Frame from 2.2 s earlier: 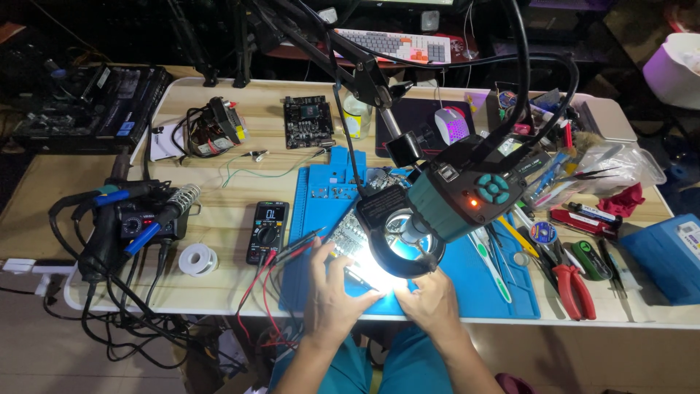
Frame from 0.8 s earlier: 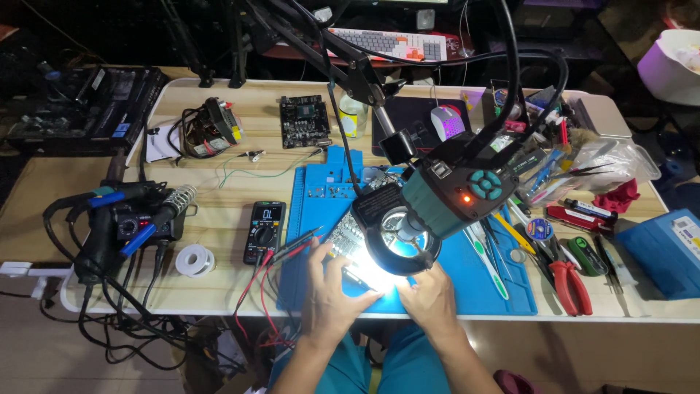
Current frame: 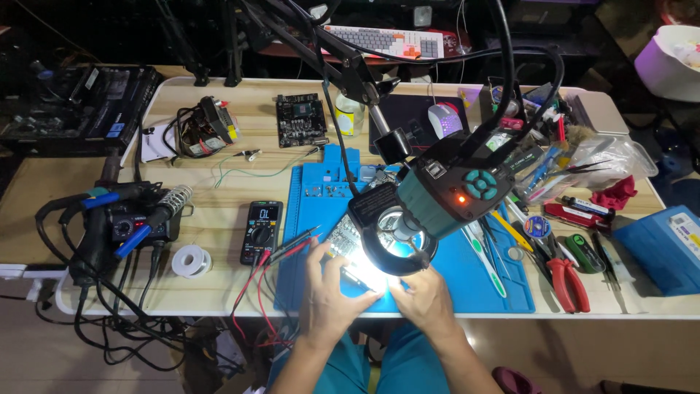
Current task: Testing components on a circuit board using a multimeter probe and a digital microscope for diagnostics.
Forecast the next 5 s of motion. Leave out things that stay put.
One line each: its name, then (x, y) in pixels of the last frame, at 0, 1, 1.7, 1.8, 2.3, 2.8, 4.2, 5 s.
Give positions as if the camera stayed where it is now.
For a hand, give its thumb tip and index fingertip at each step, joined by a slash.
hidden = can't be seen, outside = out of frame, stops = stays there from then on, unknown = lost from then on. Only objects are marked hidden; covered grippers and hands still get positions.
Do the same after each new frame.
right hand: (397, 279)/(414, 293) (399, 282)/(408, 291) (397, 281)/(416, 293) (400, 282)/(417, 292) (400, 285)/(415, 289) (394, 278)/(411, 285) (396, 283)/(409, 290) (396, 279)/(399, 277)

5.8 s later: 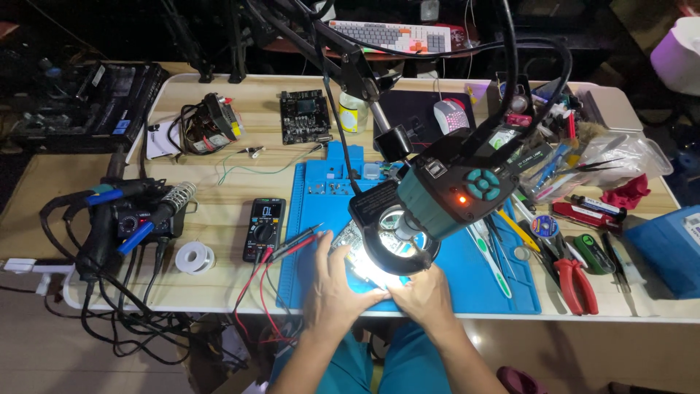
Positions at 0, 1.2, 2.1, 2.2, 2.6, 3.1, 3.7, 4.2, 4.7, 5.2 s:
right hand: (394, 278)/(414, 289) (396, 273)/(405, 283) (392, 276)/(407, 287) (389, 273)/(393, 261) (397, 276)/(396, 267) (396, 275)/(394, 263) (398, 280)/(404, 283) (397, 274)/(401, 271) (398, 278)/(397, 272) (391, 273)/(393, 270)

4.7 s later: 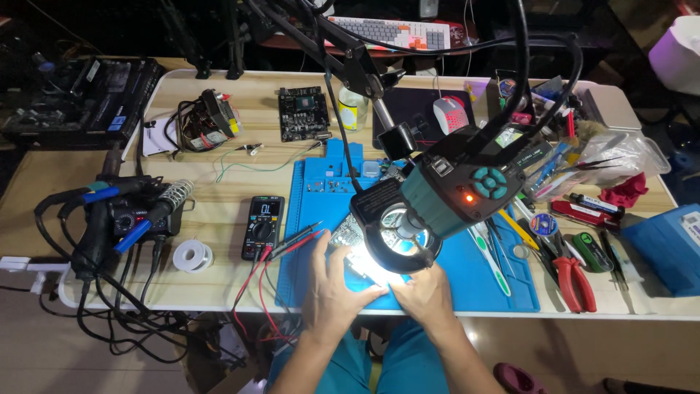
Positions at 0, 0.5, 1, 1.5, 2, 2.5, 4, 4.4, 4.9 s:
right hand: (398, 276)/(396, 270) (391, 271)/(392, 268) (400, 277)/(403, 277) (391, 270)/(392, 262) (400, 273)/(403, 275) (394, 276)/(404, 279) (403, 272)/(399, 259) (398, 269)/(400, 252) (401, 272)/(399, 259)

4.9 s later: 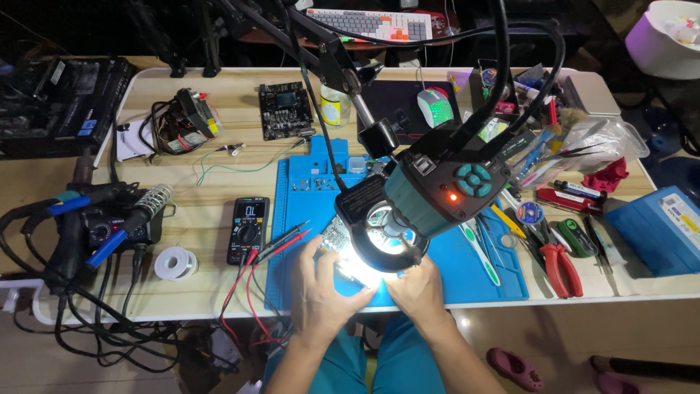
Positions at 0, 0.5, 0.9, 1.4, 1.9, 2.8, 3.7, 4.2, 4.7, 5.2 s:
right hand: (391, 267)/(389, 255) (391, 266)/(389, 258) (390, 266)/(389, 261) (389, 266)/(393, 276) (386, 275)/(392, 276) (393, 275)/(402, 282) (567, 217)/(559, 214) (543, 358)/(523, 351) unknown

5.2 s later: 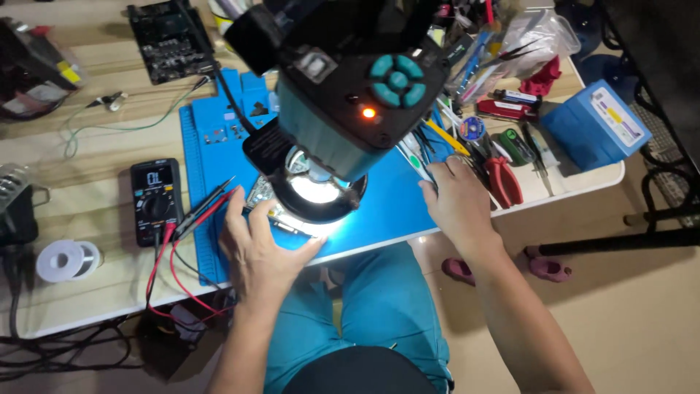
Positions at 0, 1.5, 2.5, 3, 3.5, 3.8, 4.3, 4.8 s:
white and green toothbrush: (419, 167) hidden hidden hidden hidden (439, 137) (379, 214) (360, 226)
left hand: (319, 235)/(270, 205) (322, 239)/(275, 214) stops
right hand: (421, 183)/(430, 170) (366, 228)/(360, 227) (394, 154)/(405, 150) (413, 151)/(428, 155) (410, 158)/(423, 163) (433, 140)/(446, 131) (377, 212)/(372, 203) (363, 223)/(355, 213)

